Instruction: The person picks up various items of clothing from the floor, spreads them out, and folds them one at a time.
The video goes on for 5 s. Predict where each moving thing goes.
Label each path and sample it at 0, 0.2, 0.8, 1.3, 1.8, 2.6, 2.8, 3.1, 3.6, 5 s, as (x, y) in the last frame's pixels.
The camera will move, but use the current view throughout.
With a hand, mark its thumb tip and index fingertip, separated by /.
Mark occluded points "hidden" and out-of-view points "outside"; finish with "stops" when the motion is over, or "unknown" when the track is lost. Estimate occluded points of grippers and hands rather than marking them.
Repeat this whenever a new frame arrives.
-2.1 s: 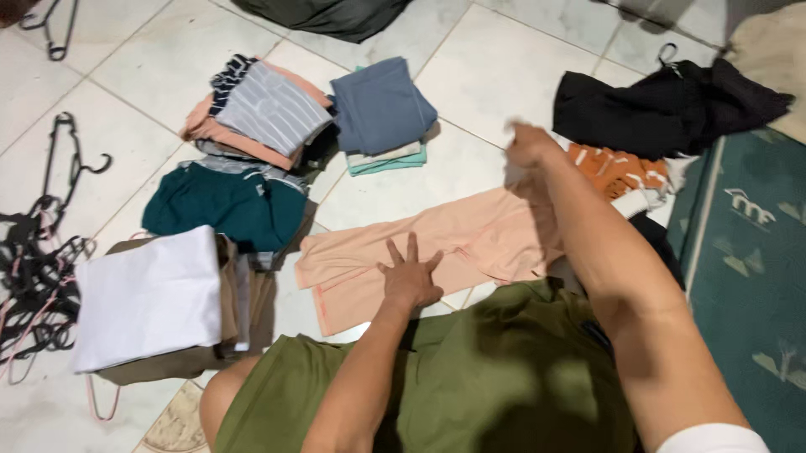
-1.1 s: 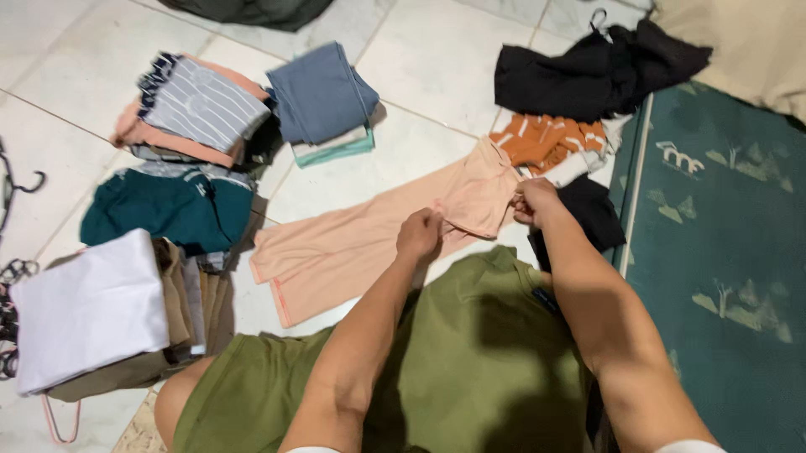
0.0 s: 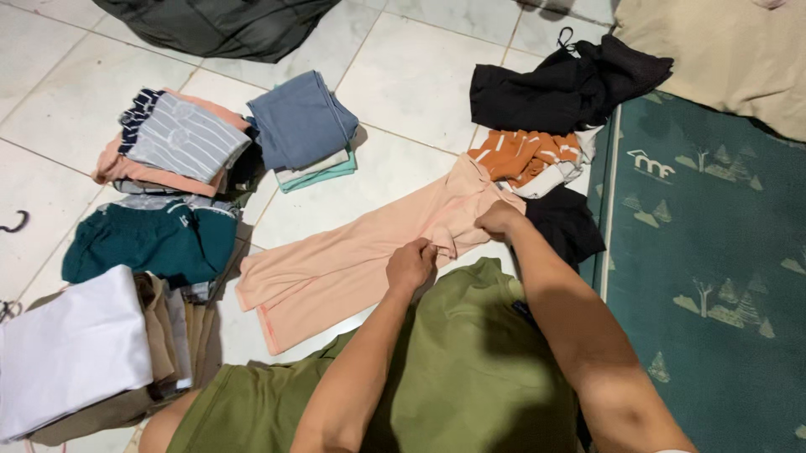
peach T-shirt: (378, 252) (378, 252) (381, 247) (391, 252) (383, 250) (363, 266) (369, 266) (374, 269) (377, 259) (416, 237)
left hand: (431, 248)/(430, 251) (419, 235)/(423, 246) (405, 238)/(409, 244) (358, 252)/(348, 235) (338, 262)/(315, 237) (246, 320)/(238, 308) (243, 316)/(237, 305) (246, 320)/(233, 314) (270, 308)/(239, 319) (336, 275)/(331, 284)
right hand: (473, 227)/(492, 225) (484, 202)/(489, 207) (508, 197)/(510, 199) (488, 180)/(496, 186) (473, 173)/(475, 178) (385, 260)/(385, 257) (392, 262)/(389, 257) (412, 262)/(408, 252) (398, 264)/(396, 248) (385, 277)/(384, 256)

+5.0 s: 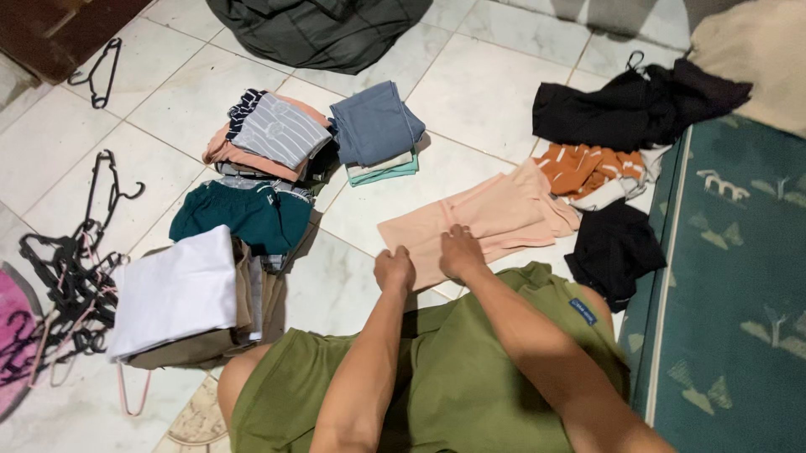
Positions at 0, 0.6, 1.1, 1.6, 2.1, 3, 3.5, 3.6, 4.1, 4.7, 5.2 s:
peach T-shirt: (479, 224) (409, 249) (421, 244) (433, 238) (430, 235) (442, 233) (460, 224) (457, 216) (456, 225) (449, 232) (461, 220)
left hand: (404, 249)/(396, 259) (336, 236)/(323, 237) (394, 273)/(378, 248) (355, 261)/(356, 263) (354, 262)/(349, 260) (379, 251)/(370, 260) (432, 192)/(418, 196) (442, 194)/(430, 205) (429, 248)/(416, 258) (447, 264)/(427, 239) (449, 249)/(430, 248)
right hand: (446, 256)/(447, 239) (446, 243)/(442, 238) (462, 247)/(462, 233) (424, 251)/(438, 237) (417, 236)/(420, 226) (439, 262)/(427, 245) (443, 232)/(424, 237) (465, 223)/(442, 235) (453, 248)/(449, 249) (473, 228)/(484, 228) (435, 227)/(451, 220)

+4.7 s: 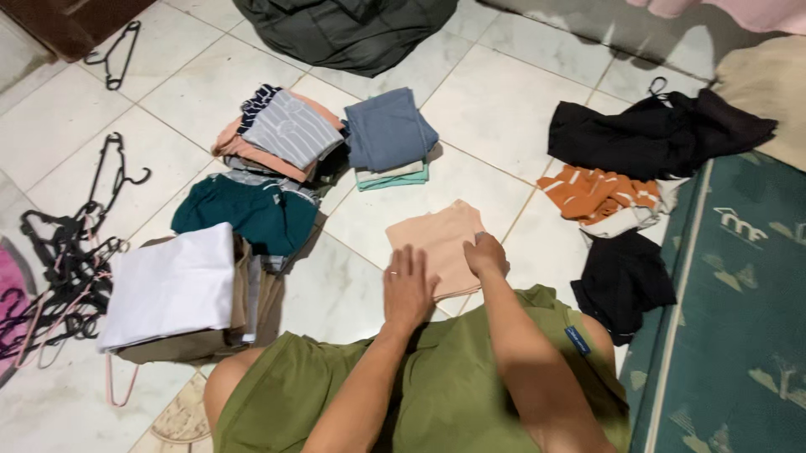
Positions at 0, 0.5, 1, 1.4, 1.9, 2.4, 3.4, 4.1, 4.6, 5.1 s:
peach T-shirt: (441, 244) (454, 233) (429, 233) (324, 184) (350, 227) (157, 230) (348, 221) (363, 253) (357, 251) (337, 254)
left hand: (437, 277)/(419, 250) (440, 261)/(420, 258) (379, 252)/(373, 256) (229, 210)/(265, 190) (265, 234)/(293, 213) outside/(18, 249) (288, 222)/(283, 226) (371, 290)/(359, 249) (398, 295)/(369, 243) (456, 281)/(440, 221)
right hand: (465, 241)/(477, 241) (427, 237)/(443, 231) (427, 232)/(423, 227) (320, 203)/(307, 186) (362, 232)/(352, 218) (163, 236)/(144, 224) (356, 249)/(349, 251) (374, 274)/(375, 281) (395, 266)/(393, 253) (498, 207)/(506, 193)

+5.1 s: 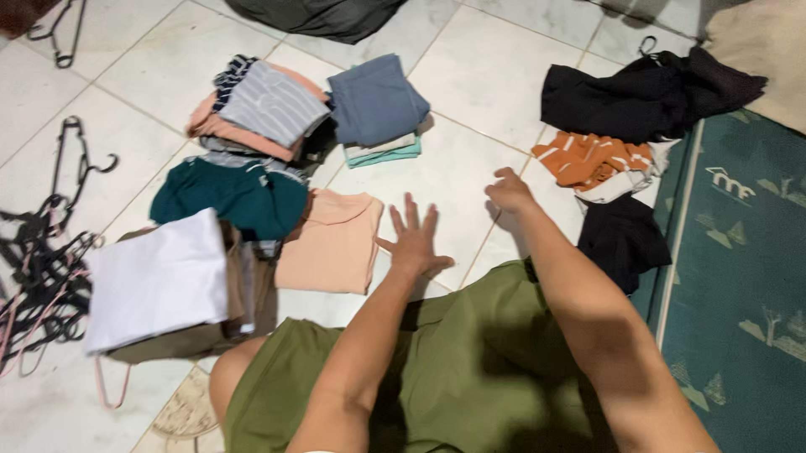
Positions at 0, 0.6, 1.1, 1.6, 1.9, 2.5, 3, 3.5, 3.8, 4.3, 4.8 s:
black shorts with white panels: (623, 239) (527, 222) (438, 206) (437, 204) (437, 207) (425, 219) (436, 241) (444, 268) (441, 264) (452, 305) (425, 307)
left hand: (451, 269)/(433, 207) (461, 264)/(448, 219) (393, 248)/(388, 240) (400, 254)/(402, 249) (400, 257)/(403, 251) (448, 248)/(429, 233) (446, 240)/(449, 237) (445, 216)/(444, 213) (370, 198)/(374, 189) (331, 221)/(331, 212) (359, 252)/(342, 246)
right hand: (490, 189)/(498, 174) (483, 229)/(482, 216) (468, 239)/(465, 235) (493, 235)/(491, 209) (484, 230)/(481, 211) (444, 245)/(441, 230) (451, 269)/(451, 234) (444, 283)/(460, 239) (507, 238)/(502, 207) (563, 176)/(559, 166) (491, 219)/(490, 204)

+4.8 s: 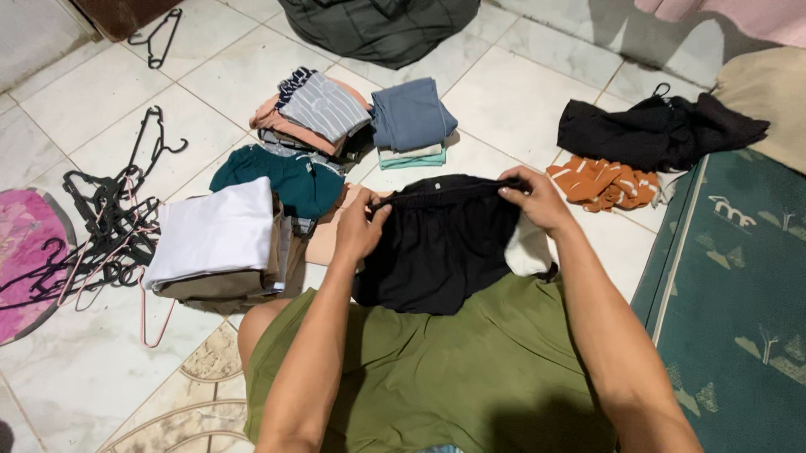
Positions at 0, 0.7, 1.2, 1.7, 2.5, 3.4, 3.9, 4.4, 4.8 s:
black shorts with white panels: (441, 245) (449, 246) (438, 253) (432, 251) (432, 248) (432, 234) (426, 231) (444, 228) (461, 251)
left hand: (391, 208)/(377, 204) (459, 251)/(436, 216) (416, 208)/(419, 197) (412, 200)/(413, 194) (412, 206)/(419, 200) (407, 189)/(416, 174) (410, 178)/(418, 172) (427, 167)/(438, 171) (482, 171)/(478, 183)
right hand: (501, 194)/(501, 182) (483, 205)/(481, 196) (470, 222)/(473, 210) (450, 229)/(454, 209) (451, 233)/(433, 216) (444, 232)/(440, 211) (447, 234)/(452, 221) (479, 195)/(487, 190) (491, 209)/(498, 183)

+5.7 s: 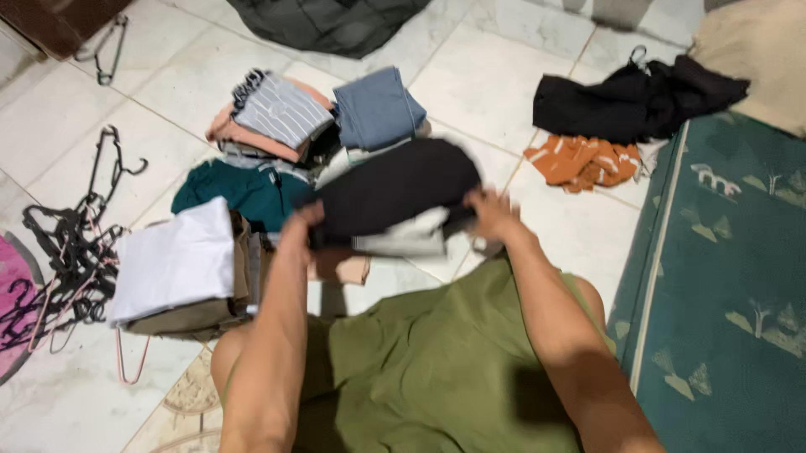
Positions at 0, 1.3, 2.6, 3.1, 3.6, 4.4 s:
black shorts with white panels: (393, 199) (386, 210) (389, 222) (412, 217) (415, 218) (428, 219)
left hand: (320, 209)/(324, 204) (317, 237)/(313, 233) (315, 236)/(303, 238) (377, 185)/(361, 186) (390, 258)/(382, 256) (420, 275)/(425, 258)
right hand: (471, 234)/(469, 201) (474, 202)/(482, 211) (469, 225)/(469, 225) (472, 190)/(468, 196) (448, 217)/(468, 222) (461, 218)/(484, 201)

